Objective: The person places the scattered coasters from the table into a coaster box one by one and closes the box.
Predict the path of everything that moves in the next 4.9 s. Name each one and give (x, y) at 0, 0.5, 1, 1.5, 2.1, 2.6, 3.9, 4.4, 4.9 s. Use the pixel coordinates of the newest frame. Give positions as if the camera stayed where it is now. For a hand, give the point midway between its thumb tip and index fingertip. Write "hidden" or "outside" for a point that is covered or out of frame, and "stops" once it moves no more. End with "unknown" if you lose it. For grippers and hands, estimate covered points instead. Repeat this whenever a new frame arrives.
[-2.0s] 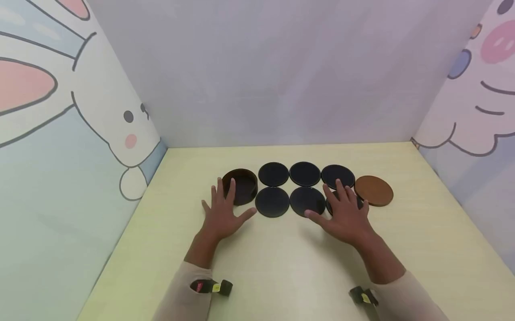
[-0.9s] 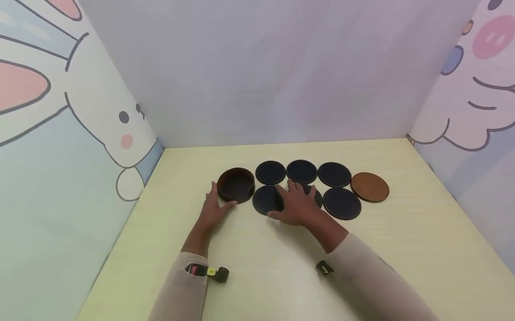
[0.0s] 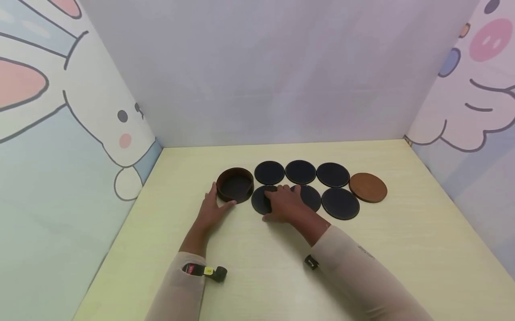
black round coaster: (267, 201) (267, 200) (266, 202) (266, 201) (267, 200) (269, 197) (251, 176) (238, 181) (234, 183)
right hand: (263, 206) (263, 207) (261, 205) (260, 207) (260, 206) (264, 200) (246, 179) (235, 184) (231, 185)

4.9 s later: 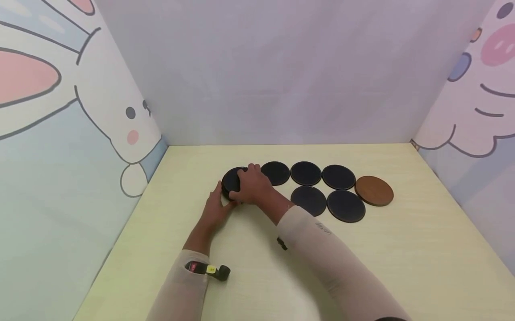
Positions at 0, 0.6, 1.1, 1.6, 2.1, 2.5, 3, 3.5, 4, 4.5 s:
right hand: (236, 185) (235, 183) (237, 183) (240, 185) (242, 177) (256, 165) (266, 165) (266, 172) (266, 178) (267, 179)

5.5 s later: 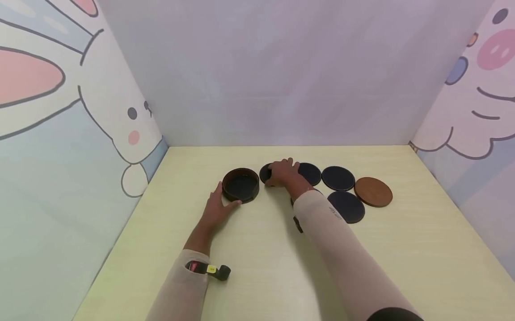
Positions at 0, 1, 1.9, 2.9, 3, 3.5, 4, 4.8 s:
black round coaster: (274, 174) (276, 164) (265, 161) (240, 180) (240, 181) (240, 182) (240, 183) (241, 186)
right hand: (267, 177) (269, 166) (259, 162) (236, 181) stops

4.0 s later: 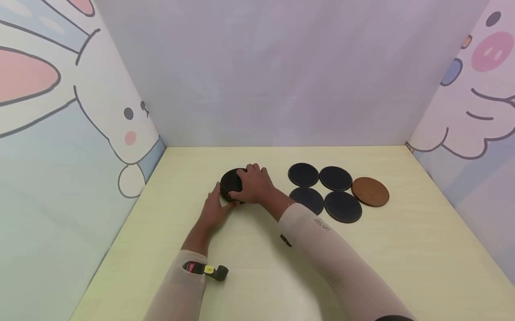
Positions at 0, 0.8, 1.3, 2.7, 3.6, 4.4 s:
right hand: (234, 185) (234, 181) (245, 171) (292, 167) (296, 172) (298, 173)

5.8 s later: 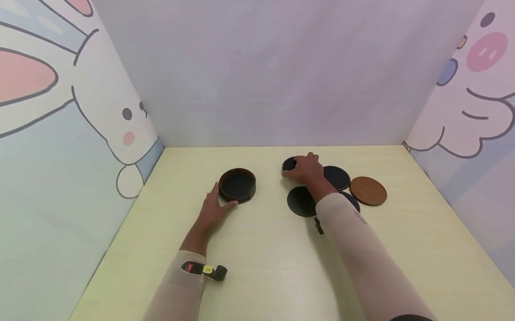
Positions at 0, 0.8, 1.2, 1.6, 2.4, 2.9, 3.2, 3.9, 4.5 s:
black round coaster: (297, 168) (290, 169) (278, 167) (268, 169) (248, 175) (241, 180) (237, 181) (236, 184) (237, 186)
right hand: (291, 167) (284, 167) (272, 167) (261, 169) (242, 176) (234, 181) (230, 182) (227, 182) (236, 176)

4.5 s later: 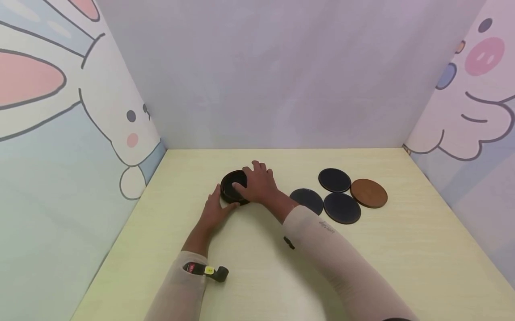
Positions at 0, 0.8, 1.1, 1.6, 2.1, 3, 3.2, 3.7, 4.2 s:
right hand: (238, 177) (257, 175) (264, 183) (280, 191) (291, 201) (298, 205) (299, 207) (297, 205) (296, 201)

